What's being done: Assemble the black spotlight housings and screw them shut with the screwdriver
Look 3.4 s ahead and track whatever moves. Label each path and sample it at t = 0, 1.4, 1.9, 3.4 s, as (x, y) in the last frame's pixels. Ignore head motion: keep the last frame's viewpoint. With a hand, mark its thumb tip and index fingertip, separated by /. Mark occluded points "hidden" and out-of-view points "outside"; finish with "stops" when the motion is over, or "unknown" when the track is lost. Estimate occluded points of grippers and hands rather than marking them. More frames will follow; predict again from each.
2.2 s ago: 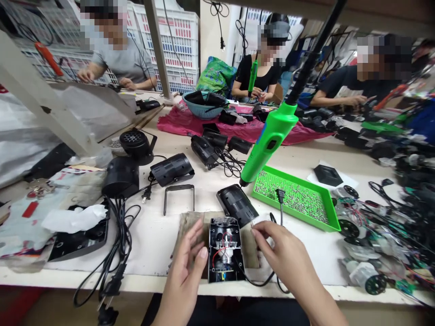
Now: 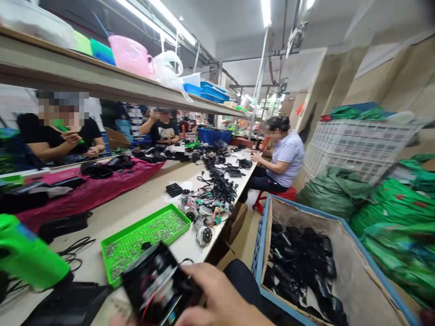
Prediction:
open black spotlight housing with exposed wiring: (160, 288) (259, 229) (262, 229) (262, 222)
left hand: (183, 274)/(187, 258) (245, 228)/(258, 228) (253, 226)/(263, 229) (253, 220)/(267, 223)
right hand: outside/(173, 270) (279, 246)/(272, 231) (276, 252)/(266, 226) (272, 228)/(268, 226)

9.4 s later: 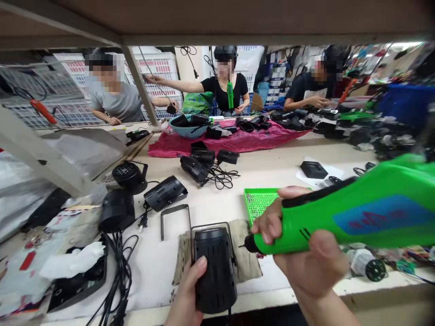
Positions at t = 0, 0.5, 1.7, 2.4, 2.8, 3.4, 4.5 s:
green electric screwdriver: (347, 213) (325, 218) (355, 239) (318, 224) (322, 229) (314, 239) (360, 254)
left hand: (205, 255)/(211, 250) (210, 250)/(203, 237) (208, 251)/(204, 238) (215, 253)/(204, 238) (218, 253)/(208, 238) (220, 253)/(209, 233) (210, 258)/(206, 240)
right hand: (317, 231)/(283, 195) (278, 240)/(260, 201) (323, 254)/(283, 206) (284, 235)/(265, 213) (295, 246)/(269, 213) (251, 279)/(233, 210) unknown

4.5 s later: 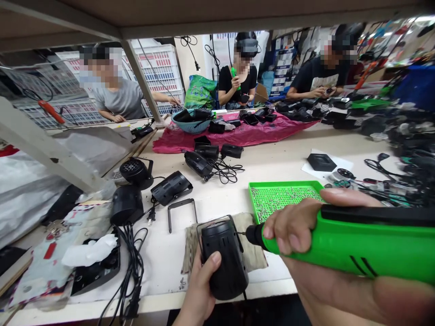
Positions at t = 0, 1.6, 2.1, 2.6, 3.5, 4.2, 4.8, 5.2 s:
green electric screwdriver: (374, 246) (321, 216) (259, 178) (264, 185) (367, 225) (366, 249) (262, 242) (248, 223)

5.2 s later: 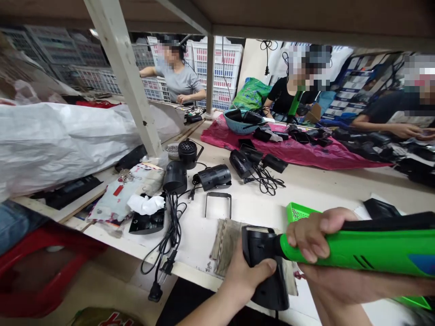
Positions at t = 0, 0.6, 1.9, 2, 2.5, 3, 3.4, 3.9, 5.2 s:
closed black spotlight with bracket and cord: (265, 267) (263, 264) (261, 262) (259, 261) (253, 253) (255, 253) stops
green electric screwdriver: (374, 248) (403, 266) (430, 271) outside hidden outside outside hidden outside
left hand: (275, 261)/(262, 239) (271, 255)/(261, 238) (266, 253)/(258, 237) (263, 251)/(256, 237) (249, 240)/(255, 241) (253, 241)/(248, 227) (256, 243)/(248, 231) (254, 243)/(248, 230) (262, 245)/(252, 230)
right hand: outside/(324, 234) outside/(343, 228) unknown

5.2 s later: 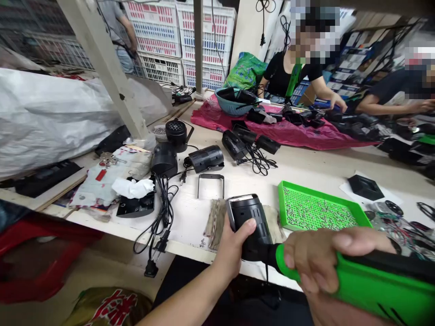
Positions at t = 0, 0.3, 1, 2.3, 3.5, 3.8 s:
green electric screwdriver: (384, 288) (399, 287) hidden (351, 178) hidden hidden
right hand: (390, 267)/(354, 257) (386, 249)/(367, 256) unknown

